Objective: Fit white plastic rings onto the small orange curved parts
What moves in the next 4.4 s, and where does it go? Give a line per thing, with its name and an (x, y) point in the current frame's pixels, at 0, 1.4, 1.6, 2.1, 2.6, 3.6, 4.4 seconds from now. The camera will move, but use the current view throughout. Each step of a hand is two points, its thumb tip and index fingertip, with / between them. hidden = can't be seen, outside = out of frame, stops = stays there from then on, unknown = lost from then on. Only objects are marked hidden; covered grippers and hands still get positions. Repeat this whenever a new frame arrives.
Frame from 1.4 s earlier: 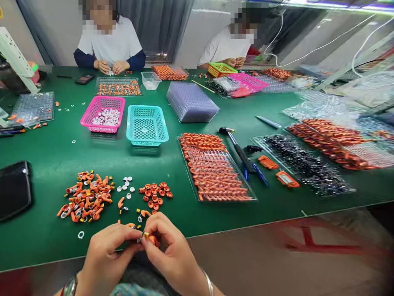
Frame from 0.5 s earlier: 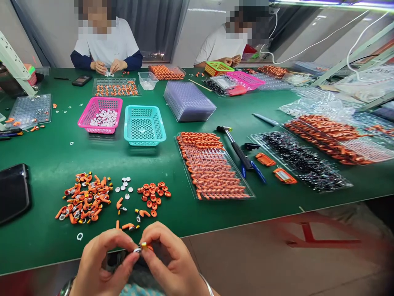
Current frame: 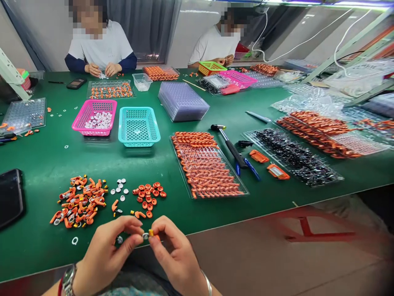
orange curved earbud shell: (155, 238) (149, 238) (146, 240) (144, 244) (143, 242) (137, 245) (134, 252)
small white plastic disc: (146, 236) (138, 238) (135, 239) (133, 242) (132, 243) (129, 245) hidden
round orange cap: hidden (132, 242) (131, 242) hidden hidden (126, 246) (127, 255)
left hand: (137, 233)/(141, 228) (134, 244)/(135, 239) (134, 244)/(135, 242) (131, 244)/(135, 243) (133, 254)/(139, 253) (132, 251)/(132, 242) (136, 257)/(135, 243)
right hand: (152, 235)/(153, 242) (144, 236)/(144, 245) (141, 237)/(140, 247) (140, 241)/(138, 250) (135, 247)/(136, 249) (140, 248)/(136, 236) (140, 254)/(139, 242)

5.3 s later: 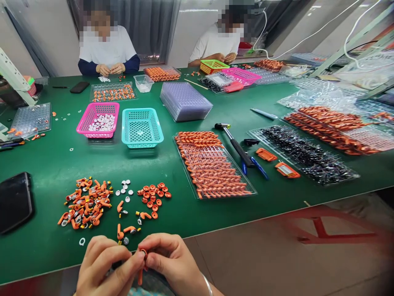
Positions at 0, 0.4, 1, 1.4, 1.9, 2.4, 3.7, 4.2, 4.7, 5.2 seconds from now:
orange curved earbud shell: (141, 268) (141, 271) (143, 274) (143, 277) (143, 279) (144, 278) (142, 263) (136, 257) (142, 258) (149, 250)
round orange cap: (143, 253) (143, 256) (144, 257) (144, 259) (144, 262) (145, 260) (139, 250) hidden hidden hidden
left hand: (129, 262)/(143, 256) (131, 265)/(142, 259) (131, 262)/(140, 261) (131, 265)/(140, 264) (133, 263)/(143, 266) (131, 265)/(141, 267) (141, 253)/(147, 253) (134, 245)/(134, 233) (142, 254)/(142, 256) (139, 268)/(146, 267)
right hand: (146, 264)/(139, 250) (144, 265)/(144, 254) (146, 268)/(141, 254) (146, 269)/(144, 255) (147, 273)/(142, 258) (147, 270)/(143, 257) (144, 254)/(148, 249) (135, 265)/(142, 255) (138, 267)/(142, 261) (132, 268)/(142, 249)

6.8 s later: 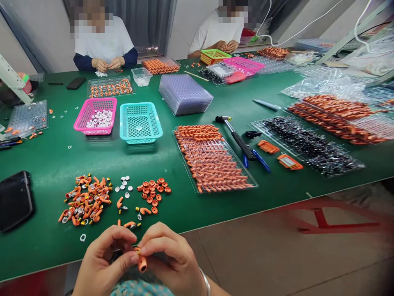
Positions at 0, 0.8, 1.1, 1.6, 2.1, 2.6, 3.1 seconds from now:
orange curved earbud shell: (142, 261) (145, 255) (137, 250) (141, 252) (143, 248) (139, 253) (140, 252)
left hand: (140, 252)/(136, 243) (139, 256)/(147, 257) (137, 250)/(143, 253) (135, 251)/(145, 250) (131, 259)/(144, 249) (142, 260)/(137, 259) (143, 256)/(138, 283)
right hand: (141, 258)/(137, 257) (144, 261)/(141, 248) (152, 261)/(135, 253) (143, 257)/(140, 252) (144, 253)/(143, 248) (147, 257)/(141, 255) (145, 255)/(142, 256)

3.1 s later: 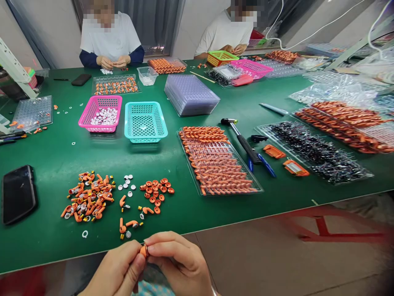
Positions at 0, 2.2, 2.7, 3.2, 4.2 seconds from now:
orange curved earbud shell: (143, 251) hidden (194, 143) (198, 134) hidden
orange curved earbud shell: (147, 210) (147, 210) (147, 210) (147, 210) (145, 231)

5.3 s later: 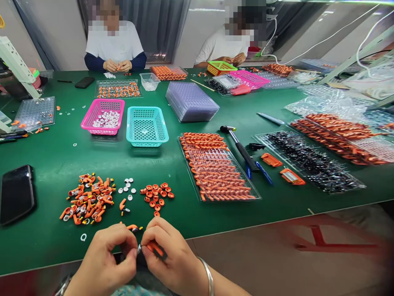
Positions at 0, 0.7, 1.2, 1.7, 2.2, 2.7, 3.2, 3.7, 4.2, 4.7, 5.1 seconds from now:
orange curved earbud shell: (155, 247) (168, 239) (166, 231) (164, 237) (154, 242) (155, 242) (148, 238) (145, 241) (146, 244) (151, 249) (160, 242)
small white plastic disc: (130, 197) (130, 197) (135, 214) (141, 235) (138, 242) (140, 243) (139, 242) (143, 231) (149, 229) (149, 234) (159, 231)
left hand: (131, 247)/(133, 259) (127, 220)/(116, 235) (129, 193)/(132, 199) (140, 241)/(146, 232) (139, 243)/(146, 236) (137, 249)/(138, 231) (134, 246)/(136, 229) (133, 234)/(135, 229) (145, 238)/(141, 242) (146, 235)/(147, 242) (158, 230)/(159, 237)
right hand: (147, 247)/(144, 254) (157, 237)/(157, 242) (155, 229)/(158, 235) (152, 235)/(156, 243) (144, 241)/(146, 249) (142, 242)/(143, 245) (145, 244)/(140, 242) (146, 245)/(144, 234) (148, 248)/(148, 235) (153, 248)/(146, 241) (159, 250)/(156, 237)

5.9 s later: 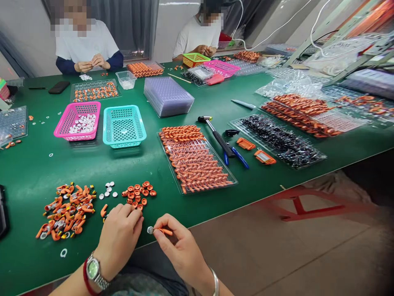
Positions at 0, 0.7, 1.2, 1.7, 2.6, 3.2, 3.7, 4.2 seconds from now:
orange curved earbud shell: (164, 231) (150, 241) (145, 243) (141, 245) (137, 249) (138, 245) (138, 247) (137, 262)
small white plastic disc: (150, 230) (136, 242) (130, 243) (128, 245) (125, 253) (125, 249) hidden hidden
round orange cap: (138, 221) (127, 242) (124, 245) (125, 246) (122, 255) (121, 252) hidden hidden
left hand: (140, 217)/(143, 221) (127, 245)/(133, 238) (124, 248)/(129, 243) (124, 249)/(130, 244) (125, 258)/(127, 251) (124, 255)/(127, 250) (121, 256)/(127, 254) (118, 267)/(130, 268)
right hand: (154, 228)/(155, 235) (140, 240)/(141, 247) (136, 242)/(136, 248) (135, 244)/(132, 251) (132, 252)/(129, 258) (132, 247)/(131, 258) (131, 251)/(132, 258) (118, 274)/(130, 267)

